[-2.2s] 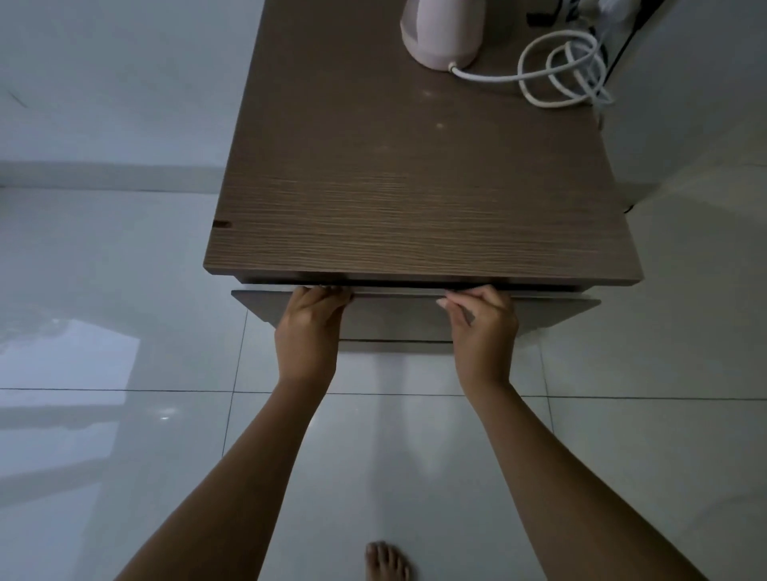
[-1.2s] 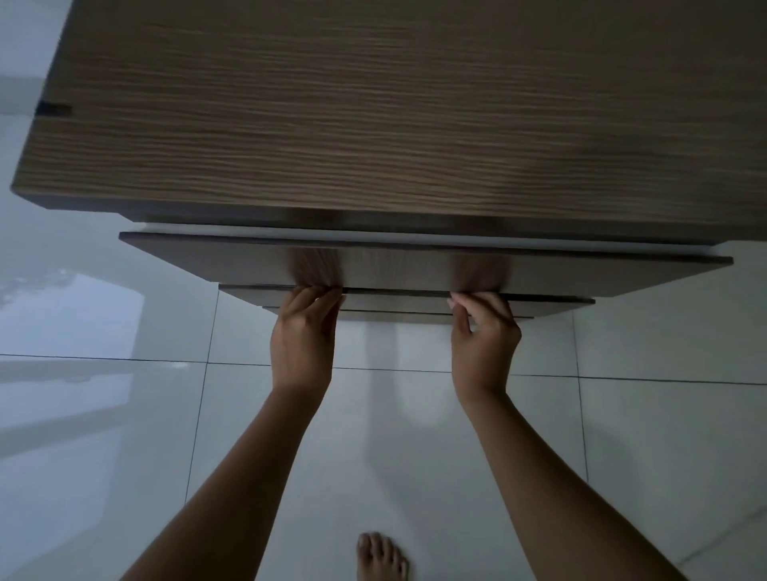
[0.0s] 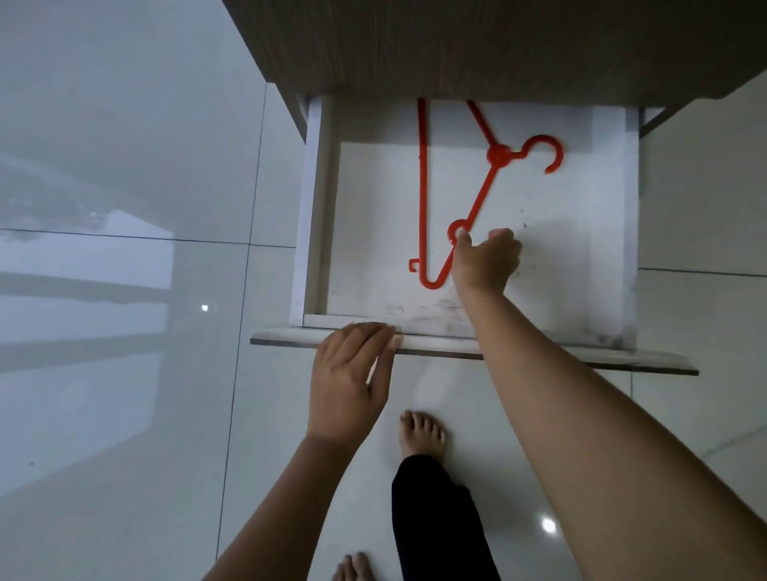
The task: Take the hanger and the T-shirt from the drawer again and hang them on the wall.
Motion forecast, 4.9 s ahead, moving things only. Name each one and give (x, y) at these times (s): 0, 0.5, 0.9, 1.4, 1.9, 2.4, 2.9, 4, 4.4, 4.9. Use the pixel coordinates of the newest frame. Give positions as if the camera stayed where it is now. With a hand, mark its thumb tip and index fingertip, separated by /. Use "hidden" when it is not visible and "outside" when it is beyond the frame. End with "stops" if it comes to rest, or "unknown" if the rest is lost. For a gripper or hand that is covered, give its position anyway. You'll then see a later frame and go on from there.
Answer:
upper wooden drawer: (479, 50) (479, 50) (479, 50) (479, 50) (479, 50) (479, 50) (479, 50) outside (568, 3) (593, 204)
lower wooden drawer: (470, 240) (473, 227) (470, 240) (477, 263) (473, 253) (483, 154) (475, 123) (490, 55) hidden hidden
red plastic hanger: (470, 174) (446, 185) (462, 208) (552, 408) (512, 384) (525, 208) (523, 124) outside (607, 125) (617, 460)
left hand: (393, 342)/(393, 328) (390, 343)/(395, 330) (394, 349)/(392, 336) (364, 363)/(367, 335) (353, 348)/(354, 332) (362, 201)/(364, 186) (372, 114)/(368, 105) outside (344, 93)/(348, 71) (334, 330)/(334, 321)
right hand: (470, 224)/(496, 227) (467, 223)/(491, 213) (509, 191)/(500, 188) (555, 394)/(561, 407) (535, 364)/(553, 345) (550, 207)/(559, 200) (560, 116)/(566, 118) outside (622, 119)/(634, 84) (599, 382)/(624, 348)

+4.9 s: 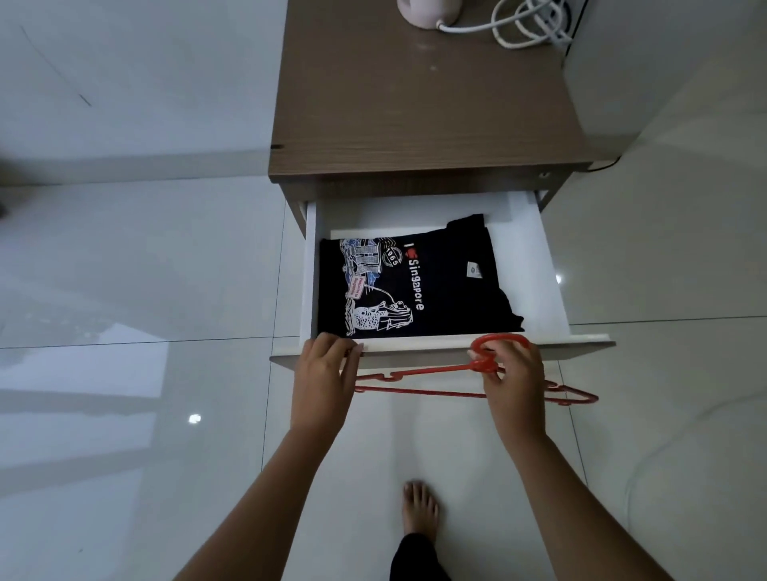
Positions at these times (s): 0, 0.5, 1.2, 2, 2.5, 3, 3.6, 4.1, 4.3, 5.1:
upper wooden drawer: (434, 294) (451, 279) (451, 270) hidden hidden hidden hidden hidden hidden hidden
red plastic hanger: (461, 377) (476, 371) (476, 370) outside hidden hidden hidden hidden hidden hidden
black "I love Singapore" T-shirt: (413, 283) (426, 281) (439, 278) hidden hidden hidden hidden hidden hidden hidden
left hand: (356, 351)/(355, 349) (438, 259)/(431, 247) (464, 246)/(443, 245) unknown
right hand: (470, 363)/(475, 346) (475, 340)/(481, 340) (474, 339)/(478, 339) unknown

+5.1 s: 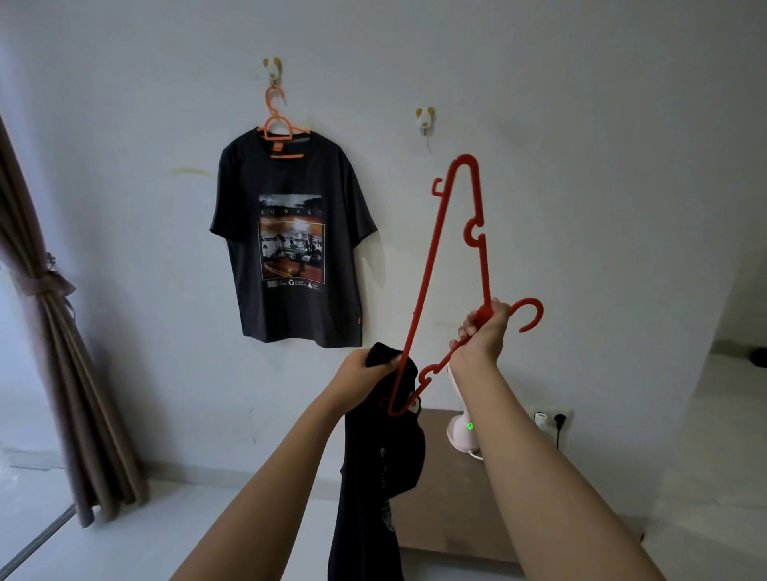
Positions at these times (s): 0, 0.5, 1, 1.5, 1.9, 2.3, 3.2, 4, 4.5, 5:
red plastic hanger: (455, 297) (455, 301) (469, 293) (449, 312) (433, 337) (423, 320) (473, 354) (414, 319) (352, 318) (272, 265)
black "I love Singapore" T-shirt: (374, 461) (373, 462) (364, 484) (362, 479) (367, 466) (371, 454) (427, 465) (418, 480) (359, 467) (255, 382)
left hand: (398, 356)/(401, 365) (377, 359)/(373, 356) (369, 380)/(375, 380) (370, 364)/(378, 366) (347, 341)/(357, 347) (382, 332)/(390, 341) (361, 345)/(368, 340) (349, 331)/(347, 352) (290, 335)/(292, 353) (197, 295)/(203, 294)
right hand: (490, 300)/(467, 315) (493, 309)/(472, 322) (502, 309)/(481, 323) (472, 326)/(456, 342) (475, 343)/(462, 361) (460, 326)/(452, 343) (478, 345)/(485, 370) (462, 332)/(471, 358) (389, 332)/(396, 339) (299, 273)/(305, 279)

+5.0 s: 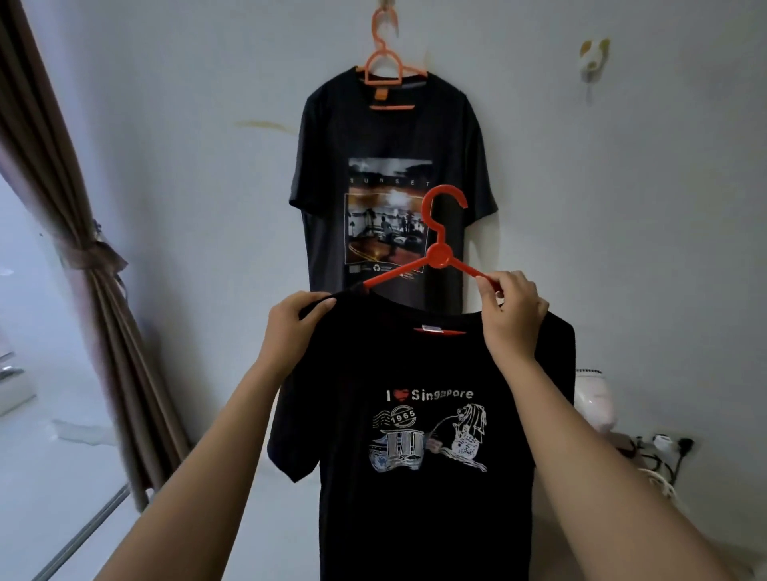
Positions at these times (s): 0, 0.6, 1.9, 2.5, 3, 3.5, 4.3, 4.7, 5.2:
red plastic hanger: (439, 264) (408, 148) (386, 55) (388, 53) (431, 34) (553, 90) (580, 125) stops
black "I love Singapore" T-shirt: (425, 437) (383, 286) (384, 160) (385, 161) (411, 154) (530, 193) (550, 219) (542, 227) (535, 247)
orange plastic hanger: (385, 66) (385, 66) (385, 66) (386, 74) (425, 59) (548, 113) (573, 145) stops
dark T-shirt with sunset photo print: (389, 192) (389, 192) (389, 192) (382, 94) (416, 81) (542, 132) (566, 163) stops
left hand: (331, 303)/(334, 300) (336, 174)/(330, 164) (344, 83)/(340, 78) (346, 68)/(343, 82) (381, 47)/(378, 56) (503, 106)/(502, 109) (529, 139)/(526, 142) (522, 175)/(520, 150) (506, 207)/(500, 179)
right hand: (481, 278)/(482, 285) (437, 164)/(439, 162) (409, 65)/(410, 65) (408, 61)/(414, 70) (451, 45)/(455, 50) (578, 97)/(580, 104) (602, 135)/(605, 142) (574, 175)/(601, 154) (563, 202)/(576, 182)

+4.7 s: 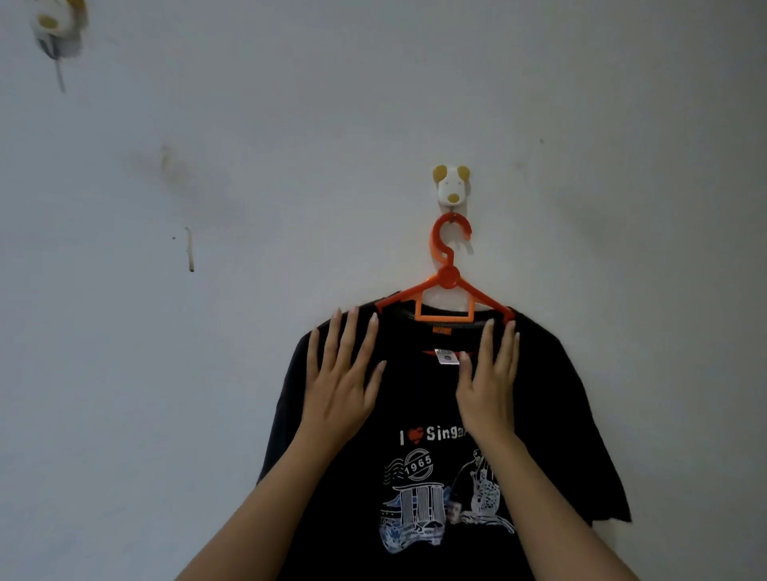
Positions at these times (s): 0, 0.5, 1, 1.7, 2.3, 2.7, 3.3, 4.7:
black "I love Singapore" T-shirt: (431, 461) (430, 486) outside stops
left hand: (379, 362)/(369, 318) (358, 442)/(338, 380) outside unknown
right hand: (460, 354)/(491, 321) (463, 421)/(473, 377) outside unknown

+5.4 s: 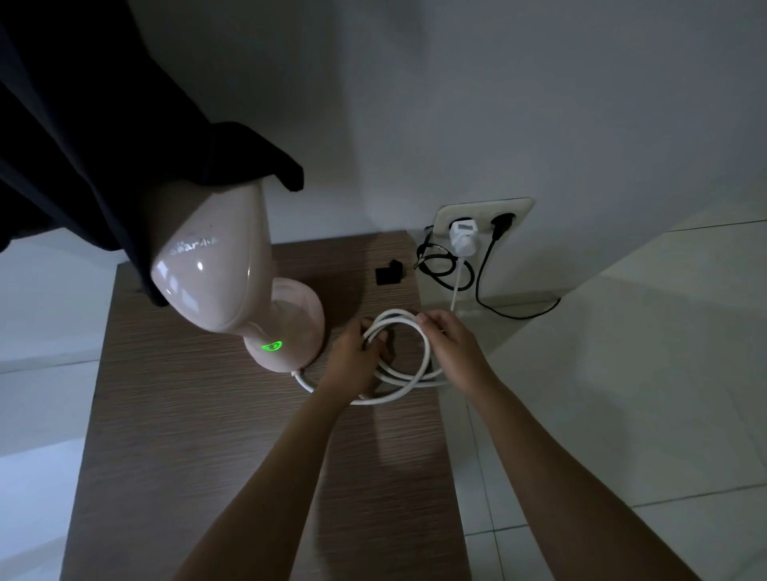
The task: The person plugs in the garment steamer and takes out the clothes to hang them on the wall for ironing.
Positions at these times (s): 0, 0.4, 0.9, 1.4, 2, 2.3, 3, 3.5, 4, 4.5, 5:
black "I love Singapore" T-shirt: (126, 132) (126, 132) (126, 132) (126, 132) (126, 132) (126, 132) (126, 132) (126, 132) (126, 132) outside outside
coiled white power cord: (399, 353) (391, 336) (404, 316) (395, 293) (405, 307) (413, 317) (412, 315) (413, 305) (421, 298) stops
left hand: (382, 332)/(383, 333) (373, 318)/(375, 320) (386, 274)/(393, 293) (363, 252)/(371, 269) (372, 283)/(377, 281) (381, 289)/(385, 286) (381, 298)/(379, 288) (381, 317)/(377, 302) (355, 355)/(359, 336) outside/(10, 132) (140, 117)/(87, 80)
right hand: (419, 315)/(413, 328) (409, 312)/(406, 311) (420, 289)/(419, 286) (410, 259)/(399, 254) (412, 273)/(407, 273) (392, 264)/(387, 268) (382, 264)/(383, 265) (391, 297)/(388, 279) (383, 304)/(386, 274) (380, 340)/(381, 284) (372, 345)/(379, 294)

